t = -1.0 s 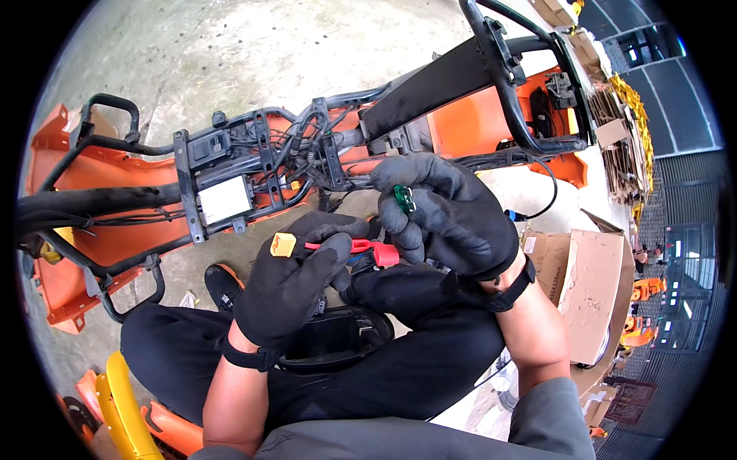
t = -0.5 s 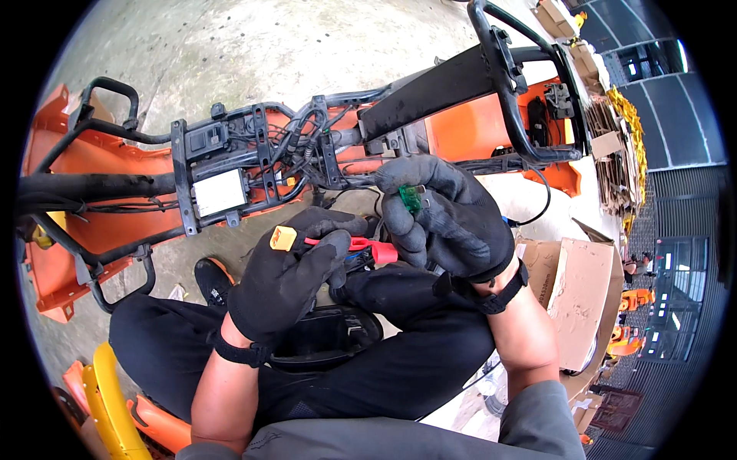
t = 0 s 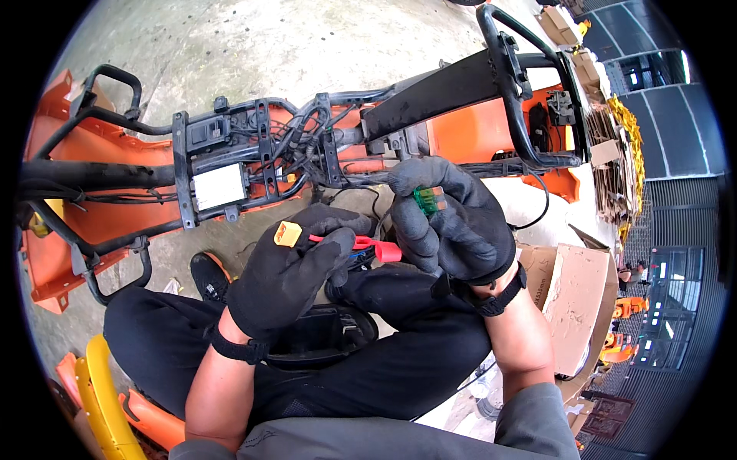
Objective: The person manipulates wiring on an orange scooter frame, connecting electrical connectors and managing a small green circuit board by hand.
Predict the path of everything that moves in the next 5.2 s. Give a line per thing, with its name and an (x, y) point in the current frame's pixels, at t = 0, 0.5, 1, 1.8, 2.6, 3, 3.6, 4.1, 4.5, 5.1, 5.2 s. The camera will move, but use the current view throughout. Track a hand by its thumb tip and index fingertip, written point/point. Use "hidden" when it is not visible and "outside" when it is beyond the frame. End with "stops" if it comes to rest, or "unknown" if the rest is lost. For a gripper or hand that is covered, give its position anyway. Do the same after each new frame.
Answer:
green blade fuse: (430, 201) (439, 210) (451, 214) (376, 232) (370, 249) (370, 253) (365, 252) (359, 250) (357, 245) (360, 250) (364, 252)
red fuse holder cable with yellow connector: (352, 242) (355, 242) (359, 242) (347, 247) (343, 245) (344, 246) (343, 245) (342, 246) (337, 243) (338, 246) (342, 247)
left hand: (340, 244)/(355, 225) (346, 241)/(360, 225) (346, 243)/(362, 230) (342, 246)/(351, 221) (341, 239)/(347, 226) (344, 243)/(347, 230) (343, 246)/(354, 229) (336, 241)/(347, 231) (328, 226)/(328, 222) (324, 232)/(327, 220) (326, 236)/(329, 222)
right hand: (446, 202)/(394, 178) (456, 210)/(404, 192) (464, 218)/(410, 199) (399, 244)/(387, 210) (383, 266)/(377, 228) (382, 269)/(380, 229) (380, 266)/(376, 235) (382, 260)/(377, 235) (385, 244)/(381, 231) (386, 247)/(393, 238) (387, 250)/(394, 243)

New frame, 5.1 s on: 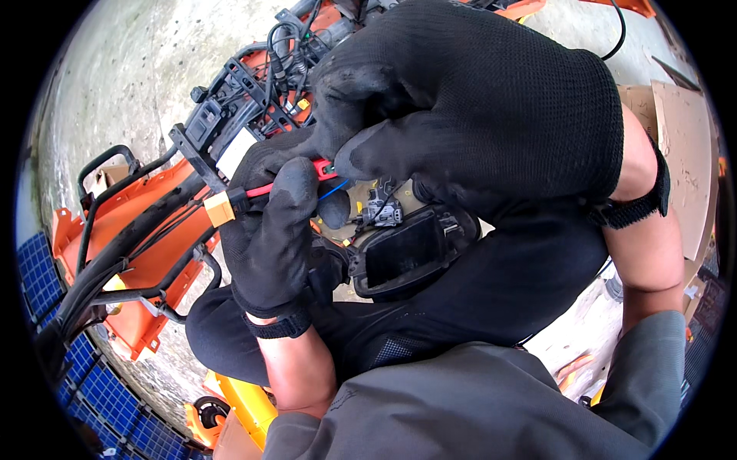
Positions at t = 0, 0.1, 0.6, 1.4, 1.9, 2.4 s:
green blade fuse: (329, 169) (335, 169) (333, 173) (337, 175) (341, 178) (286, 126)
red fuse holder cable with yellow connector: (313, 172) (318, 172) (318, 175) (322, 181) (325, 177) (284, 145)
left hand: (296, 163)/(307, 140) (299, 166)/(310, 142) (302, 167)/(317, 147) (311, 179)/(315, 153) (312, 172)/(324, 148) (296, 163)/(272, 124)
right hand: (375, 144)/(378, 125) (377, 149)/(382, 132) (372, 163)/(374, 147) (377, 164)/(352, 138) (369, 167)/(383, 150) (333, 83)/(339, 86)

